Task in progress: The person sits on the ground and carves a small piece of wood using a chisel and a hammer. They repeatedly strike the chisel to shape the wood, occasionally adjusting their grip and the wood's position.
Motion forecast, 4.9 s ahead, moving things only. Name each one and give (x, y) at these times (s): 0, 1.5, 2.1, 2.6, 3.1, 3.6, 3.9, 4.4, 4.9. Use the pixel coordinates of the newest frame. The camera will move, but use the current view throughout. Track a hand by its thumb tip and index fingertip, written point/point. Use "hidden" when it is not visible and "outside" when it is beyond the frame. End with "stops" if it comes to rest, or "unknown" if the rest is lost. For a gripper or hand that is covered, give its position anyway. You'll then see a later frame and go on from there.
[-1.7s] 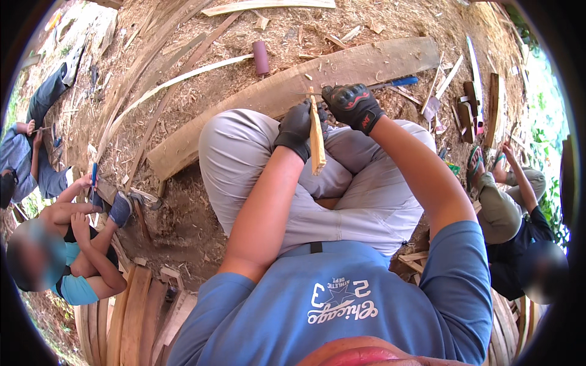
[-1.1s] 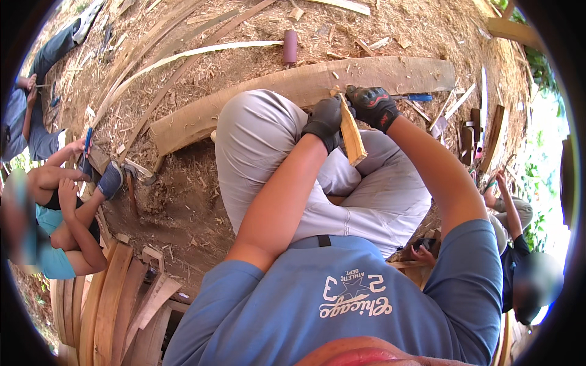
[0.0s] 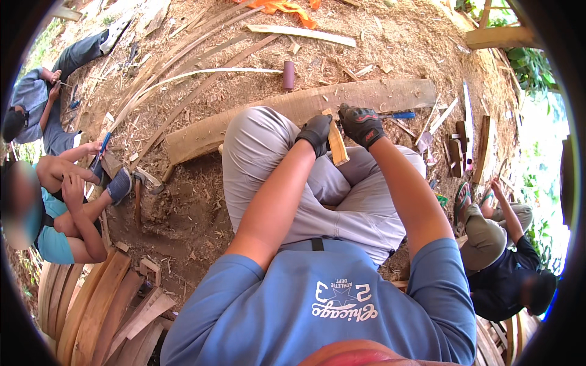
small pale wood piece: (335, 139) (327, 140) (307, 127) (312, 124) (317, 125) (320, 128) (319, 129) (322, 132) (326, 132)
carving knife with wooden handle: (337, 114) (335, 121) (323, 126) (321, 131) (320, 138) (318, 145) (317, 144) (324, 136) (324, 135)
left hand: (330, 115)/(336, 121) (329, 118)/(335, 122) (320, 114)/(319, 119) (301, 95)/(306, 103) (289, 99)/(294, 87) (292, 122)/(292, 124) (295, 125)/(288, 107) (309, 132)/(306, 120) (315, 131)/(313, 135)
right hand: (346, 116)/(347, 115) (339, 122)/(344, 120) (332, 124)/(334, 119) (320, 119)/(319, 113) (329, 134)/(331, 132) (326, 159)/(331, 161) (322, 159)/(328, 161) (328, 150)/(331, 151) (327, 146)/(329, 147)

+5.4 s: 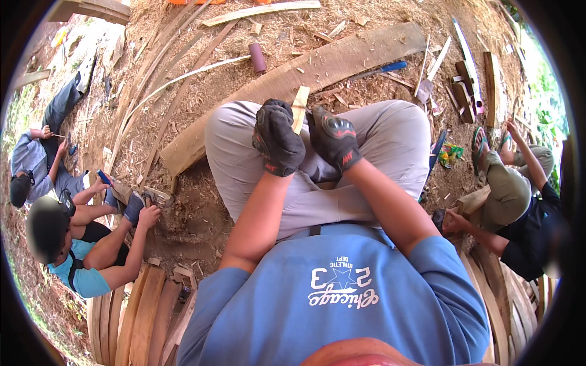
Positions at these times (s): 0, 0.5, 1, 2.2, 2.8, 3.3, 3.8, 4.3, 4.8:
small pale wood piece: (299, 110) (301, 112) (291, 111) (296, 104) (276, 105) (277, 112) (276, 112) (277, 108) (272, 112)
carving knife with wooden handle: (306, 109) (309, 106) (334, 97) (290, 79) (292, 113) (283, 122) (282, 108) (277, 113) (277, 108)
left hand: (285, 115)/(286, 116) (286, 119)/(289, 123) (251, 113)/(266, 119) (264, 90)/(252, 87) (271, 118)/(255, 119) (277, 131)/(268, 133) (274, 131)/(262, 130) (276, 126)/(262, 124) (270, 131)/(257, 132)
right hand: (315, 119)/(318, 118) (317, 121)/(319, 120) (325, 102)/(324, 112) (294, 101)/(289, 86) (304, 129)/(303, 122) (288, 129)/(293, 127) (289, 115)/(292, 112) (282, 119)/(285, 115) (284, 117)/(288, 113)

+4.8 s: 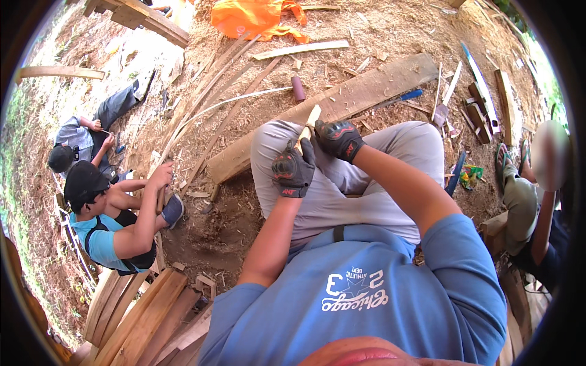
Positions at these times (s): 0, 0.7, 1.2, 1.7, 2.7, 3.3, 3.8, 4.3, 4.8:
small pale wood piece: (309, 127) (313, 125) (310, 128) (314, 127) (321, 127) (323, 125) (318, 126) (311, 125) (308, 126)
carving knife with wooden handle: (313, 127) (317, 130) (316, 126) (316, 129) (328, 130) (344, 114) (327, 119) (320, 123) (313, 127)
left hand: (306, 141)/(295, 144) (311, 138)/(303, 137) (313, 146)/(300, 142) (316, 143)/(306, 141) (326, 148)/(316, 149) (329, 149)/(318, 146) (321, 144)/(311, 139) (311, 143)/(301, 139) (307, 134)/(301, 143)
right hand: (318, 134)/(322, 132) (322, 137)/(325, 138) (325, 132)/(327, 132) (325, 134)/(327, 134) (336, 132)/(341, 131) (349, 118)/(354, 121) (332, 125)/(336, 125) (342, 119)/(345, 120) (320, 130)/(322, 129)

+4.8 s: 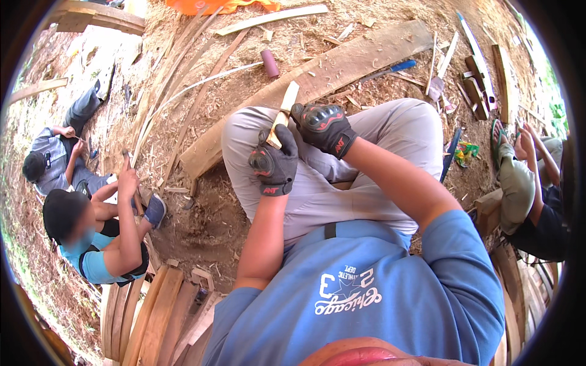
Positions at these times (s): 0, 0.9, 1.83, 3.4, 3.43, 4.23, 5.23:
small pale wood piece: (283, 114) (283, 114) (283, 115) (316, 103) (317, 104) (369, 151) (352, 146)
carving knife with wooden handle: (289, 113) (293, 105) (295, 98) (390, 80) (397, 80) (476, 168) (461, 153)
left hand: (282, 125)/(278, 134) (281, 128)/(278, 138) (281, 128)/(278, 137) (257, 124)/(284, 125) (261, 125)/(287, 126) (260, 183)/(263, 156) (260, 154)/(271, 147)
right hand: (298, 116)/(301, 114) (303, 111)/(303, 108) (309, 100)/(311, 98) (382, 72)/(381, 89) (386, 74)/(385, 91) (458, 168)/(457, 164) (445, 146)/(435, 166)

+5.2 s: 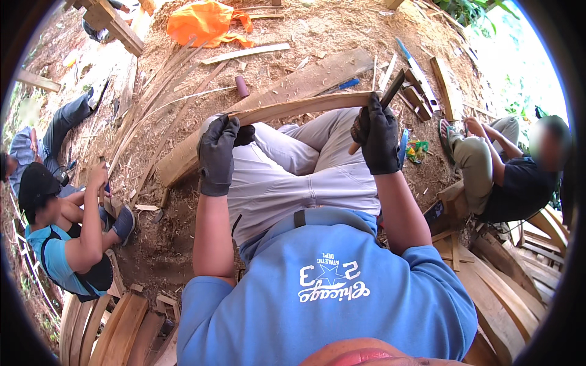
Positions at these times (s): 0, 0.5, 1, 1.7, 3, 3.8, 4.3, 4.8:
small pale wood piece: (302, 106) (308, 126) (259, 85) stops
carving knife with wooden handle: (386, 99) (372, 113) (386, 171) hidden hidden hidden hidden hidden
left hand: (235, 118)/(242, 119) (253, 131)/(253, 137) (229, 87)/(230, 94) (231, 88)/(228, 98) (233, 87)/(231, 102) (233, 88)/(231, 103) (228, 90)/(223, 104) (228, 89)/(228, 99)
right hand: (373, 98)/(370, 114) (369, 121)/(364, 125) (383, 182)/(386, 183) (389, 194)/(397, 193) (401, 164)/(405, 169) (345, 92)/(347, 93) (353, 83)/(354, 85) (357, 83)/(358, 83)

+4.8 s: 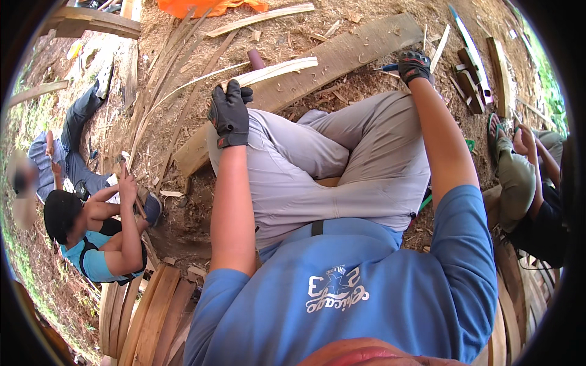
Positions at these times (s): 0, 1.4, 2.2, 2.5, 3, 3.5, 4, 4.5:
small pale wood piece: (270, 71) (276, 74) (278, 74) (308, 76) (318, 77) (316, 71) (300, 74) (296, 80)
blue-handled chisel: (388, 68) (311, 102) (390, 74) (390, 77) (393, 81) (396, 78) (397, 77) (379, 107)
left hand: (233, 79)/(237, 89) (251, 82)/(247, 88) (249, 81)/(250, 84) (301, 110)/(310, 96) (308, 121)/(311, 109) (295, 95)/(293, 74) (263, 79)/(252, 53) (328, 112)/(322, 80)
right hand: (402, 57)/(403, 56) (322, 97)/(323, 96) (380, 71)/(383, 68) (406, 75)/(402, 70) (409, 74)/(399, 73) (412, 73)/(406, 70) (414, 74)/(409, 69) (381, 97)/(379, 88)

